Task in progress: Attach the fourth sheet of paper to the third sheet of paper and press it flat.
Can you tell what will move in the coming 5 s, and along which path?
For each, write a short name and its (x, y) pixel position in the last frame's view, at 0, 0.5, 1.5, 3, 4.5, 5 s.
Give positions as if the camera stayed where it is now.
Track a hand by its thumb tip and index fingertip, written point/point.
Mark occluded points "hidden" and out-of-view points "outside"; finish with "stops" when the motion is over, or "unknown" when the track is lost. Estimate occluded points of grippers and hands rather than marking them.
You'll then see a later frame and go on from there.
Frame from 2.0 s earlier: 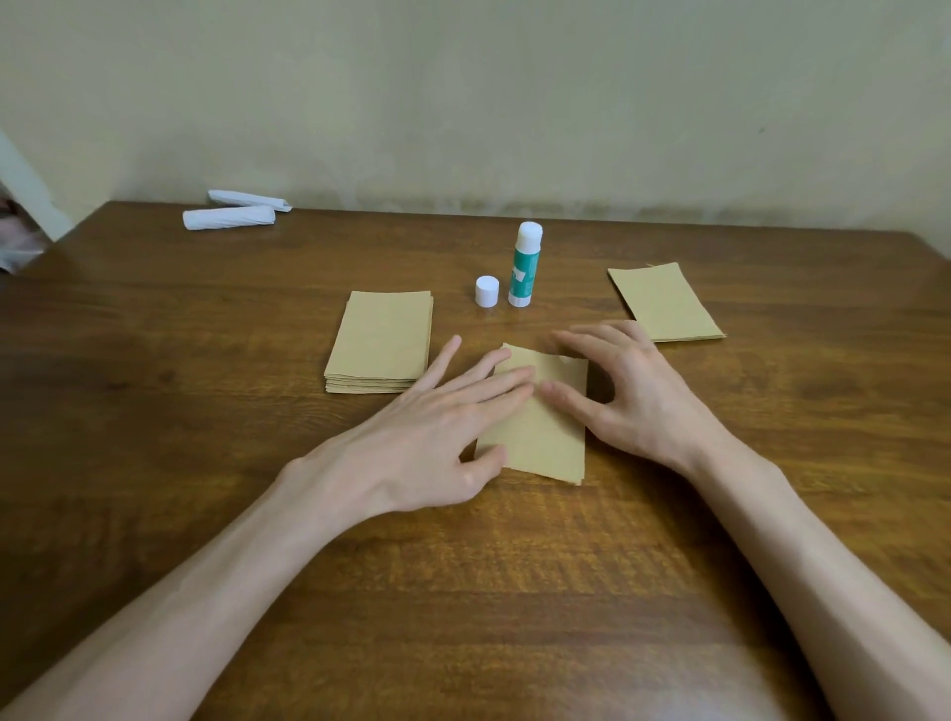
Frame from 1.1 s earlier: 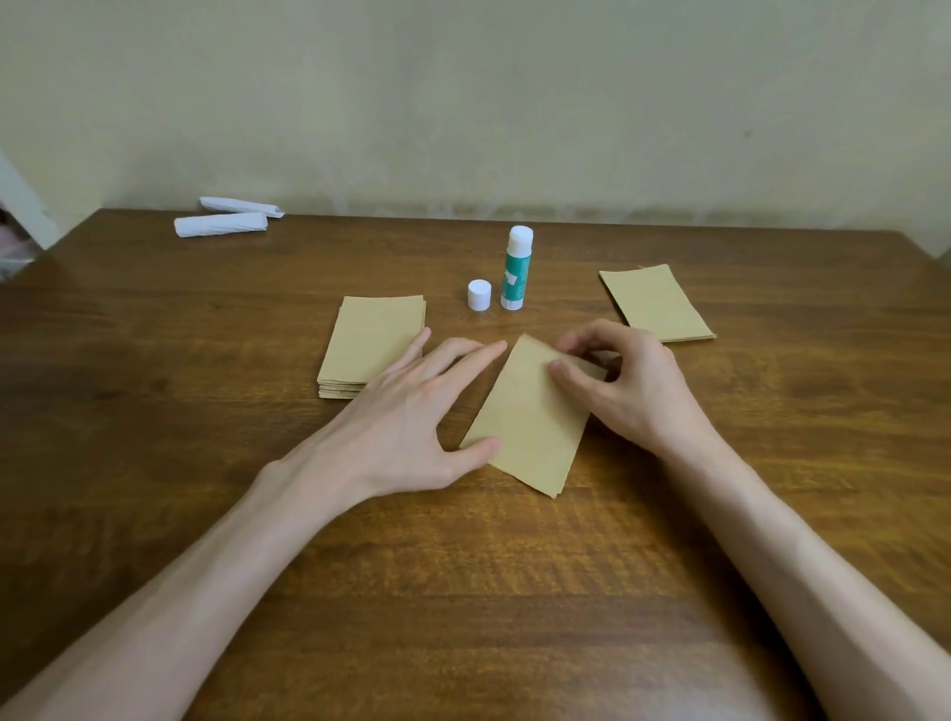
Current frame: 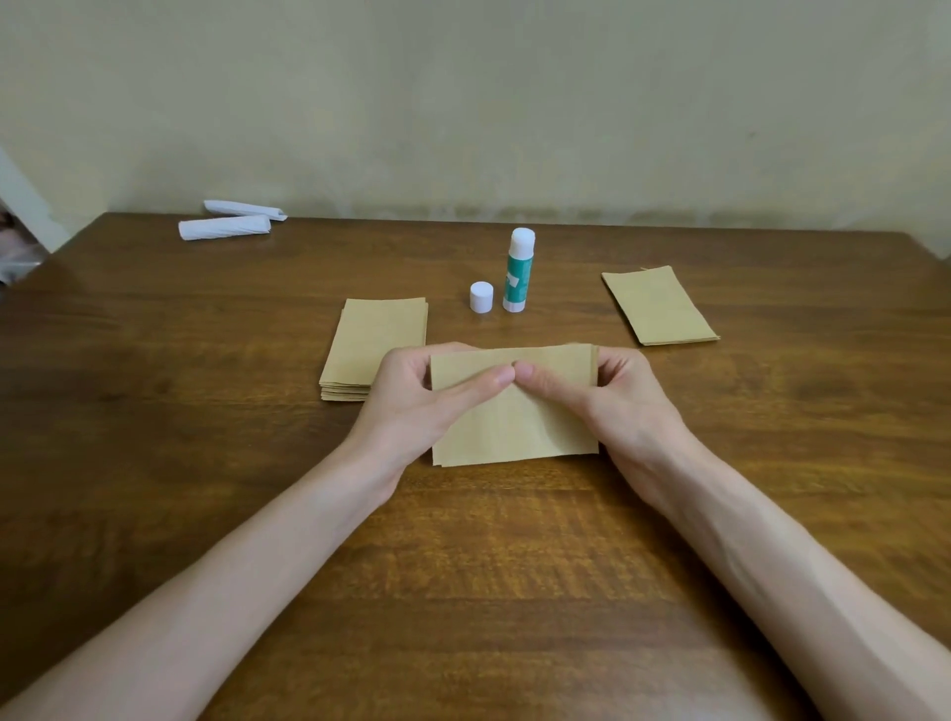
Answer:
glued brown paper sheets: (516, 404) (513, 410) (522, 413) (526, 407) (512, 397) (513, 385)
left hand: (510, 372)/(512, 368) (503, 370)/(506, 364) (490, 367)/(499, 362) (496, 359)/(507, 365) (469, 347)/(481, 364) (485, 344)/(493, 350)
right hand: (521, 370)/(520, 372) (521, 366)/(519, 370) (533, 362)/(529, 370) (527, 373)/(525, 377) (547, 360)/(560, 381) (551, 355)/(560, 372)

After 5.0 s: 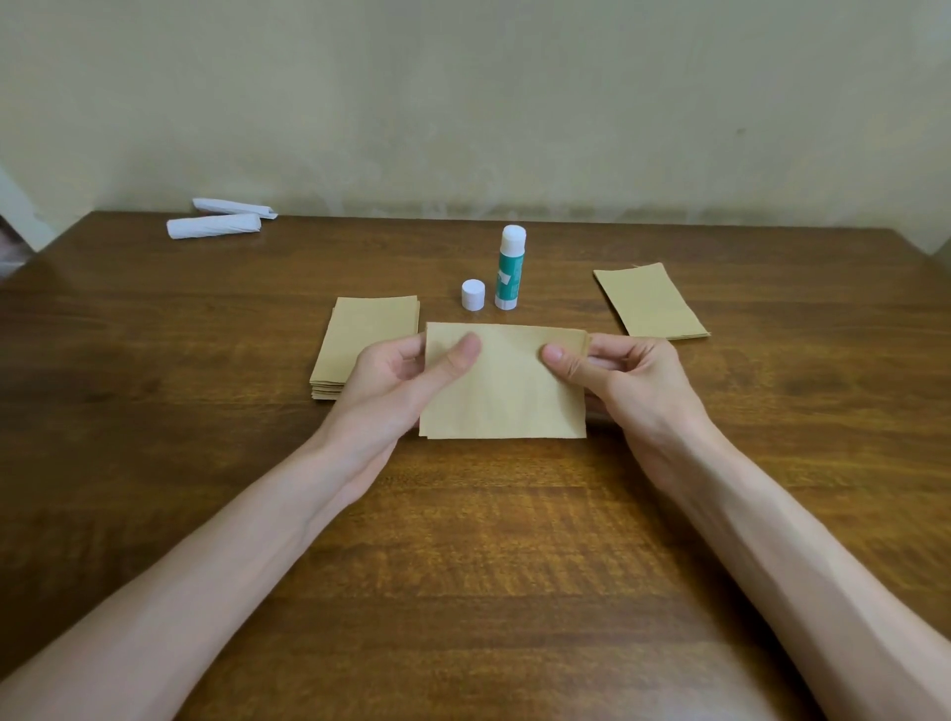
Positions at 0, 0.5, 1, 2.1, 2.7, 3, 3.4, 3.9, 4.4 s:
glued brown paper sheets: (504, 382) (505, 390) (508, 381) (493, 369) (500, 361) (490, 360) (513, 367) (507, 361) (494, 355)
left hand: (475, 341)/(483, 347) (494, 370)/(486, 359) (491, 371)/(482, 363) (475, 352)/(467, 362) (456, 334)/(468, 345) (480, 360)/(475, 350) (487, 374)/(483, 360) (481, 366)/(474, 352) (471, 362)/(464, 347)
right hand: (542, 351)/(550, 369) (510, 370)/(513, 369) (514, 366)/(517, 369) (540, 349)/(542, 377) (550, 341)/(546, 358) (523, 348)/(518, 349) (512, 363)/(520, 355) (530, 353)/(527, 358) (541, 351)/(535, 367)

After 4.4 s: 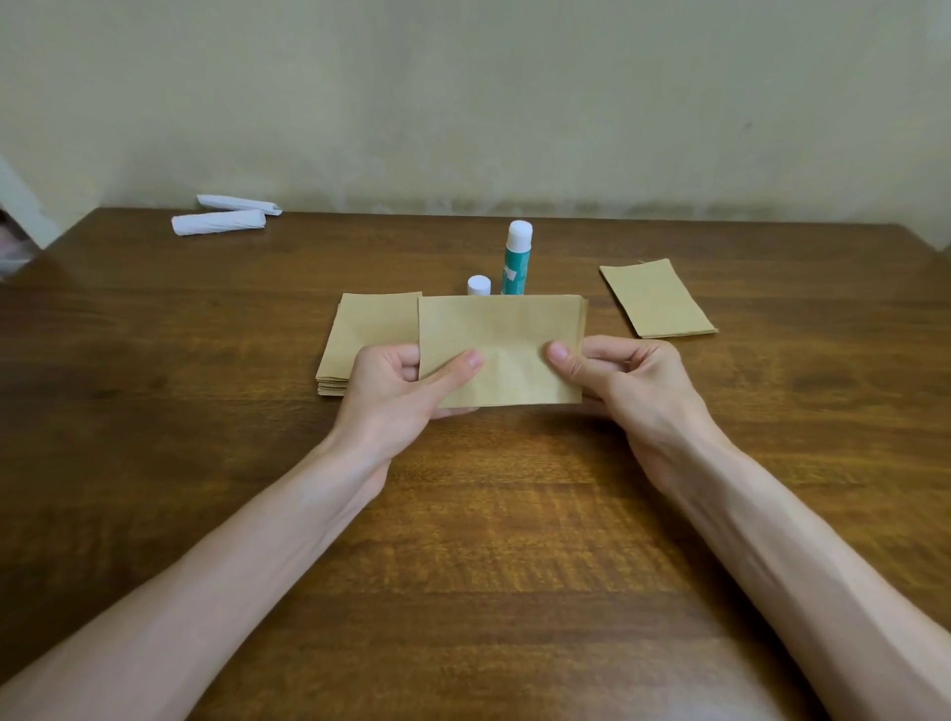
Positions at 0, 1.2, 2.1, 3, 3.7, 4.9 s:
left hand: (477, 357)/(470, 343) (492, 366)/(485, 351) (475, 349)/(479, 346) (494, 364)/(483, 335) (492, 368)/(483, 357) (499, 365)/(493, 351)
right hand: (548, 346)/(542, 363) (528, 361)/(527, 362) (554, 345)/(545, 361) (524, 351)/(518, 348) (531, 360)/(528, 359) (524, 357)/(523, 358)

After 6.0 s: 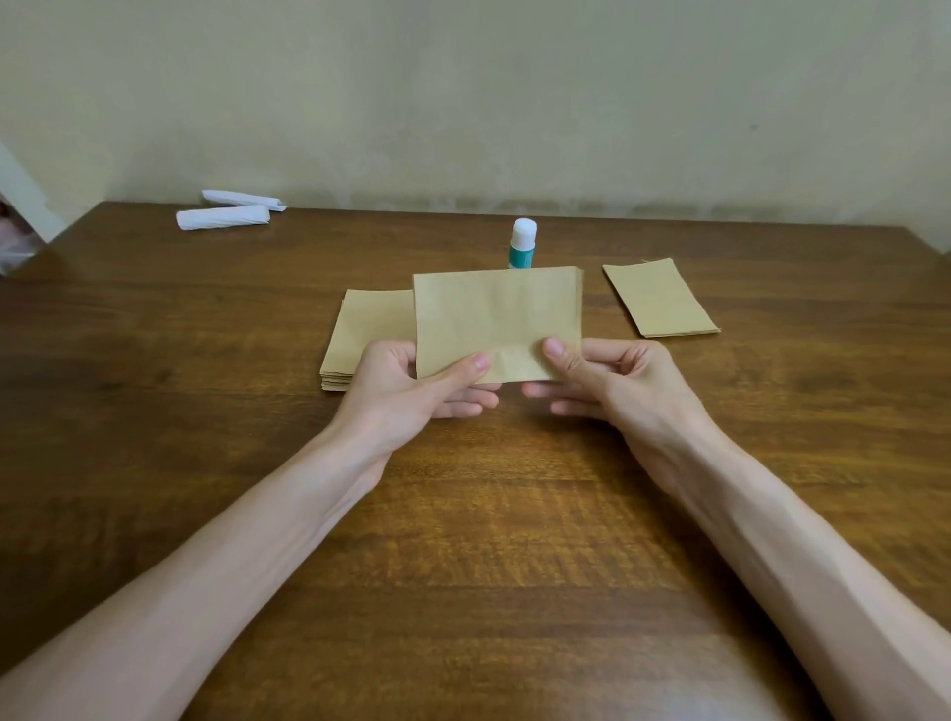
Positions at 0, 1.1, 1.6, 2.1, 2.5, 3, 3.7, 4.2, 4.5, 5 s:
glued brown paper sheets: (498, 326) (521, 335) (525, 335) (508, 325) (519, 322) (481, 316) (530, 331) (528, 346) (508, 336) (506, 337)
left hand: (488, 355)/(484, 354) (503, 371)/(496, 361) (500, 377)/(494, 369) (487, 368)/(479, 360) (469, 347)/(476, 359) (495, 361)/(482, 352) (505, 364)/(503, 360) (508, 384)/(499, 369) (495, 373)/(485, 364) (482, 343)/(472, 334)
right hand: (551, 346)/(537, 354) (522, 370)/(524, 365) (533, 366)/(534, 360) (550, 355)/(543, 355) (566, 354)/(563, 349) (531, 359)/(525, 348) (532, 367)/(539, 356) (525, 370)/(530, 354) (541, 360)/(538, 351) (550, 366)/(543, 366)

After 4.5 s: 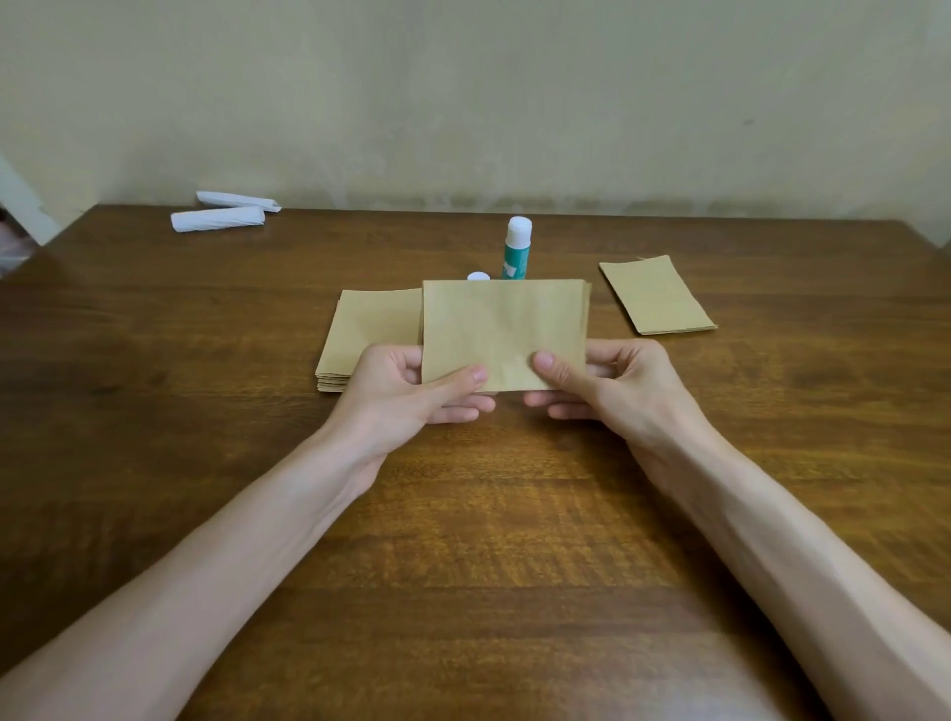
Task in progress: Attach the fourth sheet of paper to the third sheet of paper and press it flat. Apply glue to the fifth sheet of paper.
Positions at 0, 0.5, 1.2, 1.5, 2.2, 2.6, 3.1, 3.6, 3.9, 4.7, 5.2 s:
glued brown paper sheets: (504, 334) (502, 336) (626, 304) (662, 279) (653, 290) stops
single brown paper sheet: (371, 332) (371, 332) (371, 332) (371, 332) (371, 332) (392, 328) (389, 329) (406, 325) (422, 312) (539, 395) (545, 400)
left hand: (490, 373)/(481, 363) (477, 342)/(467, 334) (510, 369)/(503, 314) (520, 381)/(530, 339) (466, 350)/(482, 331) (358, 306)/(380, 295) (357, 306)/(377, 295) (351, 307)/(368, 288) (364, 297)/(334, 260) (496, 414)/(492, 361) (503, 412)/(502, 368)
right hand: (537, 358)/(534, 350) (546, 365)/(538, 365) (673, 306)/(663, 314) (708, 270)/(705, 277) (537, 306)/(540, 306) (376, 324)/(437, 350) (406, 322)/(427, 330) (430, 310)/(447, 315) (458, 305)/(468, 304) (549, 349)/(546, 347) (544, 362)/(548, 350)

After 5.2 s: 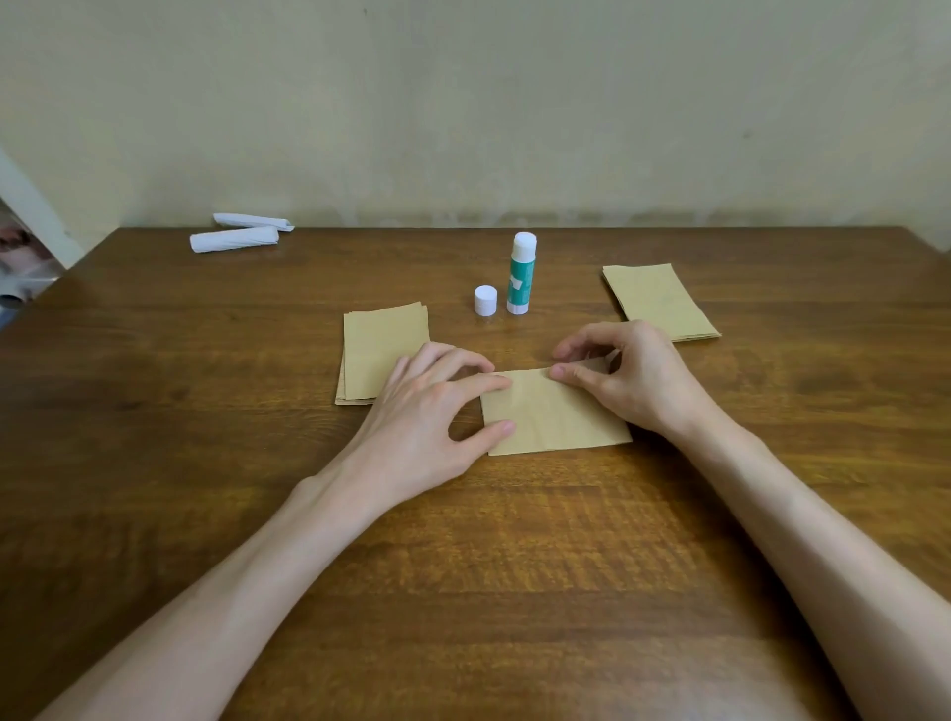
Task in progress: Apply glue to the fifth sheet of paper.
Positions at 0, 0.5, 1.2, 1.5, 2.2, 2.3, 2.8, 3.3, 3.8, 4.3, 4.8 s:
single brown paper sheet: (553, 409) (555, 410) (540, 438) stops
green and white glue stick: (522, 274) (522, 274) (594, 290) (559, 339) (518, 386) (518, 386) (514, 383) (509, 361) (512, 347) (513, 373) (511, 377)
left hand: (512, 421)/(510, 379) (511, 416)/(517, 368) (529, 438)/(514, 376) (527, 444)/(510, 382) (535, 448)/(506, 378) (536, 450)/(507, 377) (536, 453)/(502, 376) (534, 452)/(490, 353) (530, 449)/(485, 343) (526, 447)/(494, 368) (526, 447)/(496, 369)
right hand: (551, 372)/(555, 360) (515, 292)/(545, 260) (585, 286)/(585, 296) (550, 346)/(543, 341) (514, 406)/(510, 382) (511, 409)/(513, 384) (514, 400)/(504, 376) (512, 377)/(507, 360) (512, 359)/(515, 350) (501, 392)/(505, 367) (500, 402)/(511, 369)

